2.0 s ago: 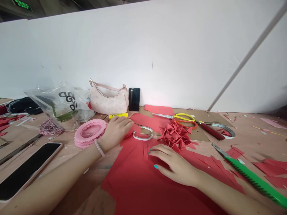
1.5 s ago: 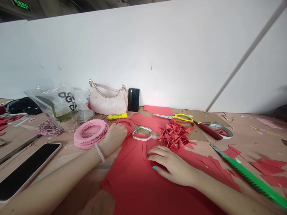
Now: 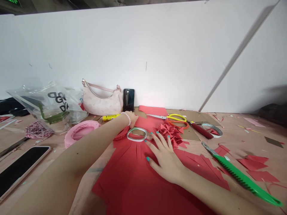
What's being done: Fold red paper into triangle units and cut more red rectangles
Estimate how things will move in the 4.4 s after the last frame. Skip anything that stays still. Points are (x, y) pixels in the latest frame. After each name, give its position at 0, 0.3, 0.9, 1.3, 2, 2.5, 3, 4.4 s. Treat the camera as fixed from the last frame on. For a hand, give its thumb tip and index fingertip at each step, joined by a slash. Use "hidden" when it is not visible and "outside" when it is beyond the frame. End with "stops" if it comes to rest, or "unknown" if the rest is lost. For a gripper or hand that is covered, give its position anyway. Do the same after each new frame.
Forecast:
small red paper square: hidden hidden (116, 128) (116, 128) (116, 128) (116, 128) hidden (132, 188)
long red paper strip: (147, 124) (148, 123) (147, 115) (141, 109) (163, 112) (158, 178) (152, 179) (171, 179)
left hand: (137, 122)/(138, 118) (136, 120)/(137, 120) (128, 99)/(131, 100) (125, 90)/(130, 90) (138, 105)/(151, 100) (137, 192)/(140, 191) unknown
right hand: (150, 157)/(146, 141) (151, 154)/(148, 141) (151, 152)/(149, 140) (150, 152)/(148, 140) (158, 140)/(172, 115) (200, 187)/(173, 182) (189, 204)/(173, 192) (149, 207)/(140, 195)

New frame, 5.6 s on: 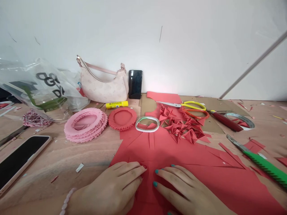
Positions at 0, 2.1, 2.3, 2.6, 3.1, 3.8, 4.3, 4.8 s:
small red paper square: (143, 181) (153, 178) (152, 178) (152, 179) (152, 176) (145, 156) (141, 144) (144, 142)
long red paper strip: (193, 182) (202, 183) (192, 179) (191, 178) (183, 168) (189, 168) (197, 174) (193, 183)
left hand: (136, 192)/(145, 179) (145, 188)/(154, 181) (145, 188)/(154, 181) (146, 188)/(152, 183) (145, 188)/(152, 181) (142, 182)/(154, 169) (141, 153)/(146, 138) (166, 181)/(185, 188)

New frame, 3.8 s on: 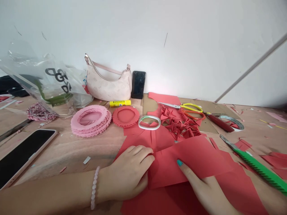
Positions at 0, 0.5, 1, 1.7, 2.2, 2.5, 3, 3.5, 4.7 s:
small red paper square: (149, 150) (145, 140) (146, 137) stops
long red paper strip: (187, 161) (195, 167) (192, 176) (219, 188) (187, 188) (182, 190) (184, 193) (184, 197) (183, 197)
left hand: (146, 173)/(156, 162) (145, 148)/(149, 134) (170, 170)/(185, 175) (173, 165)/(175, 160) (170, 171)/(172, 151) (165, 158)/(169, 152) (162, 153)/(161, 165) (163, 157)/(161, 172) (155, 155)/(153, 166)
right hand: (183, 159)/(178, 152) (195, 164)/(192, 152) (193, 170)/(189, 154) unknown

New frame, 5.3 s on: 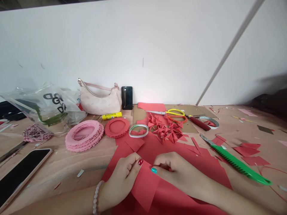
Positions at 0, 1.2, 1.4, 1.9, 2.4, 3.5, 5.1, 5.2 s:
long red paper strip: (162, 191) (154, 187) (157, 183) (171, 185) (174, 186) (177, 181) stops
green utility knife: (233, 161) (233, 161) (233, 161) (223, 152) (230, 172) (194, 174) (194, 181) (193, 179)
left hand: (142, 158)/(139, 170) (143, 150)/(132, 162) (133, 138)/(131, 151) (150, 185)/(161, 173) (157, 197)/(160, 158) unknown
right hand: (154, 167)/(168, 177) (156, 147)/(162, 158) (164, 140)/(167, 150) (213, 151)/(213, 145) (235, 175)/(217, 161) (201, 177)/(180, 167) (208, 188)/(183, 176) (206, 185)/(180, 174)

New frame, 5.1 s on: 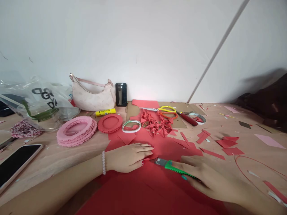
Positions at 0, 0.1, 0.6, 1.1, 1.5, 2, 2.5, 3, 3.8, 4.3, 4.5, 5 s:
long red paper strip: (155, 169) (155, 169) (155, 169) (155, 169) (155, 169) (155, 169) (155, 169) (168, 178) (167, 167) (168, 168) stops
green utility knife: (177, 169) (176, 168) (171, 164) (170, 161) (168, 159) (170, 153) (178, 151) (183, 155) stops
small red paper rectangle: hidden hidden (148, 161) (148, 161) (148, 161) (148, 161) (147, 157) (144, 156) (139, 154) (143, 158) stops
left hand: (145, 164)/(156, 154) (144, 161)/(155, 154) (145, 176)/(153, 150) stops
right hand: (190, 174)/(169, 165) (188, 172)/(166, 164) (184, 169)/(162, 159) (180, 167)/(161, 156) (175, 165)/(158, 155) (176, 159)/(162, 149) (176, 172)/(162, 160) (173, 177)/(159, 166) (149, 142)/(147, 148) (149, 146)/(147, 154) stops

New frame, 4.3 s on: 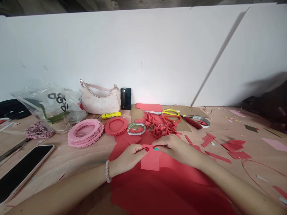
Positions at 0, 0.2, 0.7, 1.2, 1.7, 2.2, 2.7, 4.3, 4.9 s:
long red paper strip: (175, 167) (175, 168) (175, 168) (174, 166) (185, 150) (167, 129) (152, 140) (155, 139) (160, 140)
small red paper rectangle: (150, 159) (150, 160) (150, 160) (149, 161) (149, 154) (147, 145) (144, 152) (148, 151) (144, 162)
left hand: (149, 150)/(139, 156) (148, 149)/(143, 158) (147, 147)/(141, 156) (146, 146)/(139, 155) (143, 142)/(134, 151) (139, 137)/(138, 147) (141, 138)/(144, 143) (141, 143)/(144, 142) (132, 129)/(133, 134)
right hand: (155, 147)/(154, 155) (155, 148)/(154, 156) (155, 148)/(152, 155) (155, 149)/(152, 155) (156, 145)/(149, 143) (150, 140)/(156, 153) (149, 145)/(156, 154) (148, 149)/(149, 154) (152, 154)/(154, 155)

